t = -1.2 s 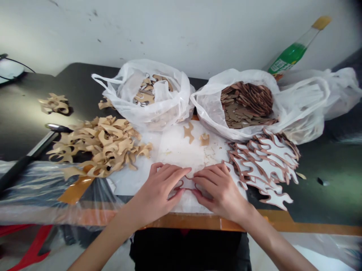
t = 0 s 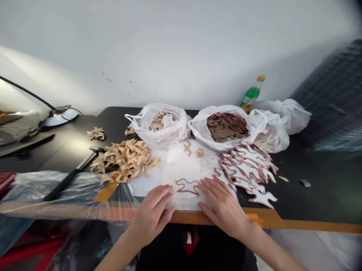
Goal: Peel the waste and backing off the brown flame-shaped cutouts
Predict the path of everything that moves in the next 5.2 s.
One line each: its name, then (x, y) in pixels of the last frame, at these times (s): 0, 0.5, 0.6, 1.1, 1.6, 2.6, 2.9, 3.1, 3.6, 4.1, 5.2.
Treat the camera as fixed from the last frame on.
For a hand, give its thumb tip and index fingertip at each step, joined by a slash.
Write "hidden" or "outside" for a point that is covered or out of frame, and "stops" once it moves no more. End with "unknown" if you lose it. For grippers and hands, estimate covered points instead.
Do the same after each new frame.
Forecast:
white-faced brown flame cutout: (188, 187) (186, 204) (185, 216) (263, 166) hidden hidden hidden hidden hidden hidden hidden
brown flame cutout: hidden hidden hidden hidden hidden hidden hidden (214, 131) (185, 175) (180, 180) (180, 180)
white flame-shaped sticker: hidden hidden hidden hidden hidden (146, 118) (150, 120) (151, 120) (162, 121) (184, 133) (199, 144)
left hand: (171, 205)/(179, 189) (163, 172)/(168, 165) (157, 146)/(160, 143) (156, 129)/(156, 124) (155, 128)/(155, 124) (142, 113)/(139, 121) (146, 115)/(142, 120) (151, 116)/(146, 122) (166, 120)/(162, 127) (189, 142)/(184, 138) (196, 150)/(199, 138)
right hand: (199, 202)/(195, 186) (188, 234)/(181, 208) (192, 231)/(181, 219) (256, 172)/(249, 160) (226, 134)/(222, 137) (207, 134)/(210, 130) unknown

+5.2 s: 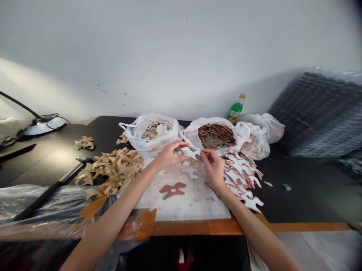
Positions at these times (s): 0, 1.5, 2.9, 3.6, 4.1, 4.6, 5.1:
white flame-shaped sticker: (191, 153) (194, 156) (186, 157) (185, 151) (192, 158) (192, 157) (181, 143)
tan backing paper: hidden hidden (192, 160) (195, 159) (201, 154) (210, 143) (194, 161)
left hand: (189, 158)/(191, 147) (195, 160)/(196, 159) (185, 155)/(187, 157) (183, 148)/(186, 147) (200, 168)/(197, 159) (196, 161)/(192, 163) (185, 146)/(182, 149)
right hand: (202, 154)/(200, 152) (197, 156)/(197, 159) (198, 157)/(198, 161) (197, 155)/(199, 157) (205, 151)/(207, 153) (213, 147)/(213, 149) (202, 158)/(202, 164)

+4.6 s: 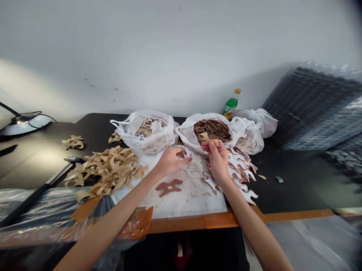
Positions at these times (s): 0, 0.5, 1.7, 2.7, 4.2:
white flame-shaped sticker: (188, 154) (177, 140) (184, 153) (192, 149) (171, 183)
tan backing paper: (206, 139) (190, 157) stops
left hand: (192, 158)/(188, 159) (180, 143)/(178, 146) (185, 148)/(184, 150) (184, 147)/(189, 147) (168, 189)/(171, 173)
right hand: (209, 143)/(208, 145) (198, 154)/(198, 161) (186, 159)/(186, 150) (194, 153)/(193, 146) (173, 190)/(170, 180)

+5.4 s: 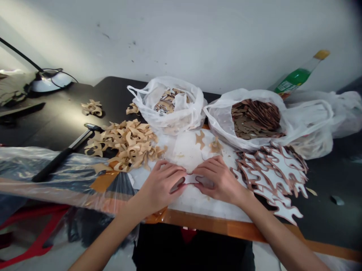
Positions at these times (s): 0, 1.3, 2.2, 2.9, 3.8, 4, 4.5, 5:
brown flame cutout: (191, 181) (190, 180) (188, 180) (189, 223) hidden hidden hidden hidden
white flame-shaped sticker: (191, 178) (190, 178) (188, 180) (189, 223) hidden hidden hidden hidden
brown flame cutout: hidden hidden hidden hidden hidden hidden (240, 123) (214, 181)
white flame-shaped sticker: hidden hidden (206, 165) (214, 166) (212, 160) (209, 156) (202, 140) (197, 135)
left hand: (185, 182)/(188, 177) (185, 182)/(186, 177) (169, 206)/(171, 184) (208, 169)/(215, 164) (213, 169)/(210, 171) (210, 164)/(206, 163) (203, 149)/(203, 135) (199, 139)/(196, 128)
right hand: (195, 184)/(193, 175) (195, 185)/(194, 178) (199, 202)/(196, 181) (191, 240)/(183, 234) (246, 131)/(242, 134) (233, 118)/(236, 118) (237, 114)/(238, 115) (225, 180)/(228, 186)

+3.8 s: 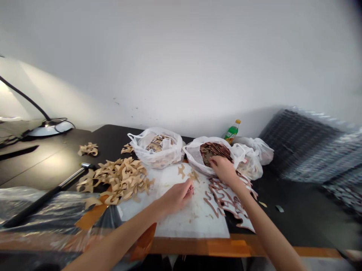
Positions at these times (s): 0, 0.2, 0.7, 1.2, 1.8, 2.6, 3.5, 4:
brown flame cutout: hidden hidden (208, 157) (193, 199) (180, 207) (184, 206) stops
white flame-shaped sticker: (191, 184) (188, 181) (183, 169) (179, 166) (177, 164) (189, 175) stops
left hand: (192, 192)/(190, 194) (190, 187)/(187, 188) (184, 176)/(184, 166) (181, 168)/(178, 161) (180, 168)/(180, 160) (191, 180)/(192, 179) stops
right hand: (211, 162)/(210, 164) (204, 154)/(206, 154) (205, 151)/(206, 152) (200, 196)/(203, 202) (182, 209)/(179, 206) (193, 173)/(188, 170) (194, 175)/(190, 171) (195, 175)/(192, 175)

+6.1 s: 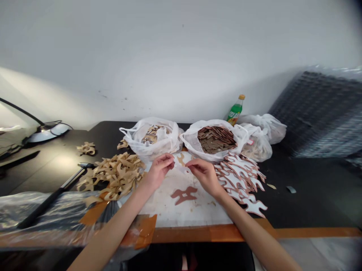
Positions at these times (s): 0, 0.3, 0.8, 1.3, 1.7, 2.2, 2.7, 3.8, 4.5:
white flame-shaped sticker: (179, 166) (179, 167) (181, 168) (167, 154) (123, 139) (115, 134) (120, 140) (133, 139) (158, 148)
tan backing paper: (188, 161) (187, 161) (187, 162) (185, 163) (159, 174) (135, 169) (136, 169) (141, 177) hidden
left hand: (174, 160)/(173, 161) (174, 161)/(173, 162) (176, 162)/(174, 163) (158, 150)/(156, 150) (115, 140)/(115, 140) (103, 141)/(105, 141) (110, 140)/(112, 140) (123, 142)/(123, 141) (150, 147)/(149, 145)
right hand: (189, 166)/(185, 165) (189, 166)/(182, 167) (185, 171)/(182, 171) (188, 168)/(186, 170) (162, 177)/(160, 181) (133, 171)/(140, 173) (139, 170)/(144, 170) (148, 166)/(146, 162) (167, 165)/(166, 158)

